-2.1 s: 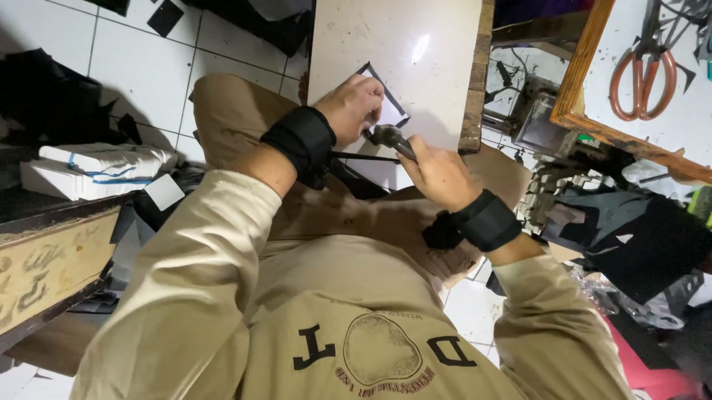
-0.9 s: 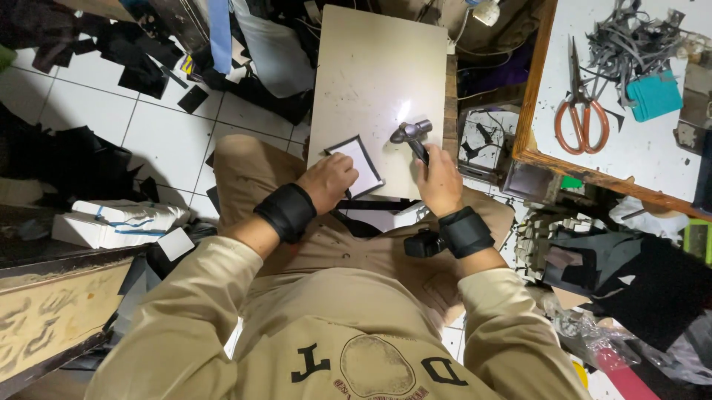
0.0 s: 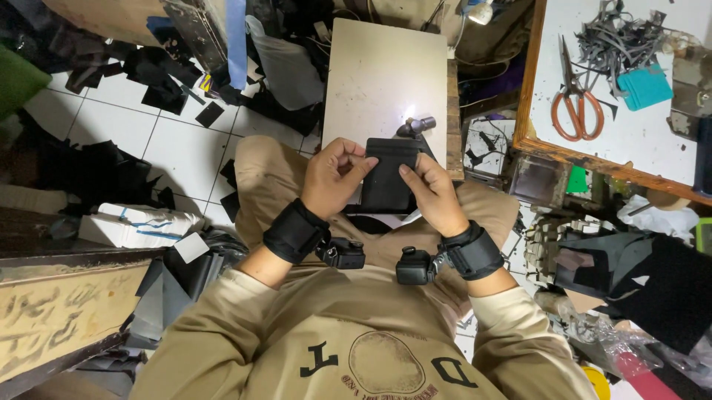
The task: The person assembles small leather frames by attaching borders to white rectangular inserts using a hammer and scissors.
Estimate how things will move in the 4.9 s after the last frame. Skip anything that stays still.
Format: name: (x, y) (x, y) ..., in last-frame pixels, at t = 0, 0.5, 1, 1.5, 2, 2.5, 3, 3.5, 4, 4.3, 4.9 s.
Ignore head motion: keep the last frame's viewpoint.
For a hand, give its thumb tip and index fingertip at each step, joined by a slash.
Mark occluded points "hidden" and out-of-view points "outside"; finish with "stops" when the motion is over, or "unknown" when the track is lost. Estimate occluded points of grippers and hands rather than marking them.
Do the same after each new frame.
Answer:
black leather frame with white insert: (389, 174) (382, 179) (377, 174) (367, 156) (365, 158) (365, 159) (364, 158) (364, 161) (364, 160) (365, 161) (370, 162)
left hand: (372, 162)/(361, 158) (365, 164)/(352, 145) (372, 162)/(370, 132) (367, 188)/(365, 177) (370, 192)/(365, 180) (370, 190)/(362, 184) (368, 190)/(365, 181) (364, 189)/(364, 184) (365, 193)/(371, 190) (365, 195)/(371, 190) (358, 185)/(363, 176)
right hand: (403, 168)/(399, 173) (393, 177)/(386, 173) (386, 176)/(383, 173) (385, 190)/(383, 175) (381, 191)/(382, 191) (382, 188)/(386, 186) (378, 193)/(379, 189) (377, 191)/(382, 189) (381, 196)/(381, 193) (380, 195)/(382, 191) (374, 200)/(380, 192)

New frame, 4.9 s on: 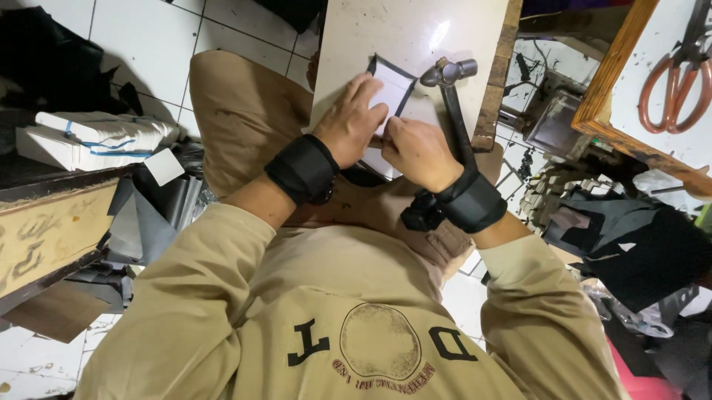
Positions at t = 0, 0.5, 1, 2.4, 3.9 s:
left hand: (366, 125)/(375, 115) (377, 138)/(369, 117) (377, 140)/(366, 124) stops

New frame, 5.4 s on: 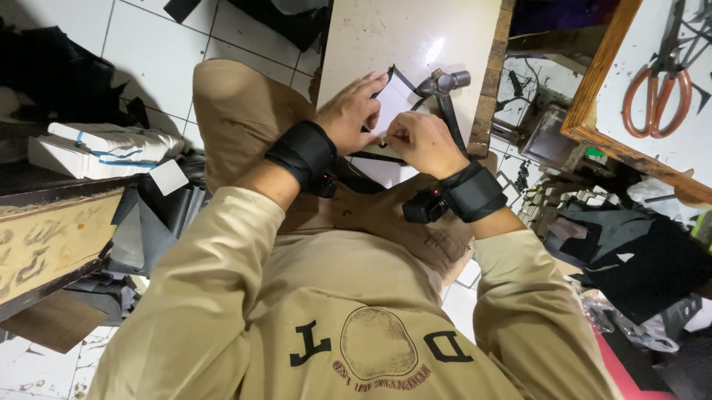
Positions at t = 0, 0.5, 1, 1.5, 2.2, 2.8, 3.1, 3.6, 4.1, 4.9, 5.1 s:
black leather frame with white insert: (389, 106) (386, 105) (389, 104) (393, 103) (386, 110) (425, 119) (412, 115) (408, 114) (415, 101) (385, 102) (385, 101)
ball-peen hammer: (448, 112) (447, 112) (400, 153) (407, 154) (448, 134) (465, 129) stops
left hand: (378, 140)/(364, 126) (372, 138)/(361, 124) (370, 132)/(363, 122) (371, 133)/(366, 122) (372, 127)/(357, 97) (408, 105)/(410, 106) (397, 104)/(391, 103) (390, 103)/(385, 100) (391, 96)/(384, 63) (354, 125)/(357, 120) (358, 132)/(358, 125)
right hand: (393, 145)/(393, 139) (440, 116)/(455, 93) (394, 156)/(405, 144) (398, 158)/(409, 145) (440, 140)/(452, 125) (422, 125)/(431, 110) (431, 118)/(437, 100) (431, 118)/(453, 92) (434, 118)/(442, 109) (390, 131)/(378, 122) (390, 130)/(378, 121)

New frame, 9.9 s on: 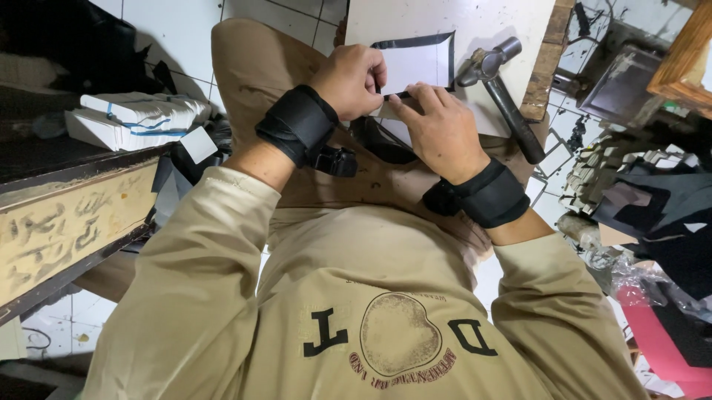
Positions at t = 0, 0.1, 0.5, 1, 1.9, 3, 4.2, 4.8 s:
black leather frame with white insert: (413, 67) (412, 66) (408, 65) (408, 67) (408, 73) (437, 87) (465, 93) (441, 86)
ball-peen hammer: (504, 96) (504, 96) (504, 96) (493, 86) (436, 95) (543, 113) stops
left hand: (380, 93)/(377, 86) (381, 96)/(376, 86) (373, 91)/(374, 90) (368, 81)/(364, 76) (376, 69)/(366, 47) (417, 67)/(419, 46) (432, 96)/(431, 33) (414, 76)/(411, 45)
right hand: (410, 113)/(390, 96) (408, 113)/(389, 98) (441, 106)/(436, 82) (484, 96)/(496, 86) (421, 108)/(436, 100) (464, 102)/(476, 90) (482, 110)/(534, 52) (447, 123)/(493, 58)

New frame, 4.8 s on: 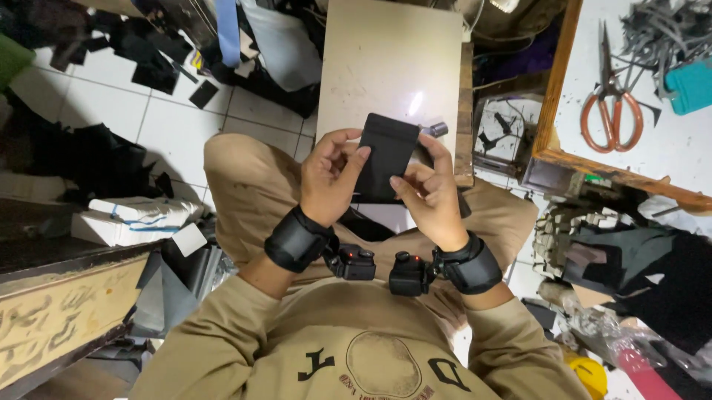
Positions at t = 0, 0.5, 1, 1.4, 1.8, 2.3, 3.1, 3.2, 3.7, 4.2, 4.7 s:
black leather frame with white insert: (385, 158) (370, 151) (367, 156) (370, 156) (355, 169) (356, 171) (354, 171) (354, 171) (360, 171) stops
left hand: (364, 152)/(360, 134) (343, 158)/(329, 139) (372, 175)/(378, 152) (370, 191)/(384, 147) (367, 194)/(366, 150) (369, 196)/(369, 154) (369, 197)/(367, 152) (366, 193)/(367, 152) (368, 195)/(370, 160) (371, 192)/(372, 159) (372, 196)/(374, 191)
right hand: (395, 183)/(417, 138) (393, 193)/(385, 178) (413, 187)/(412, 183) (409, 197)/(407, 189) (408, 194)/(408, 190) (376, 186)/(391, 185) (384, 190)/(389, 187) (382, 191)/(379, 184) (377, 201)/(381, 199) stops

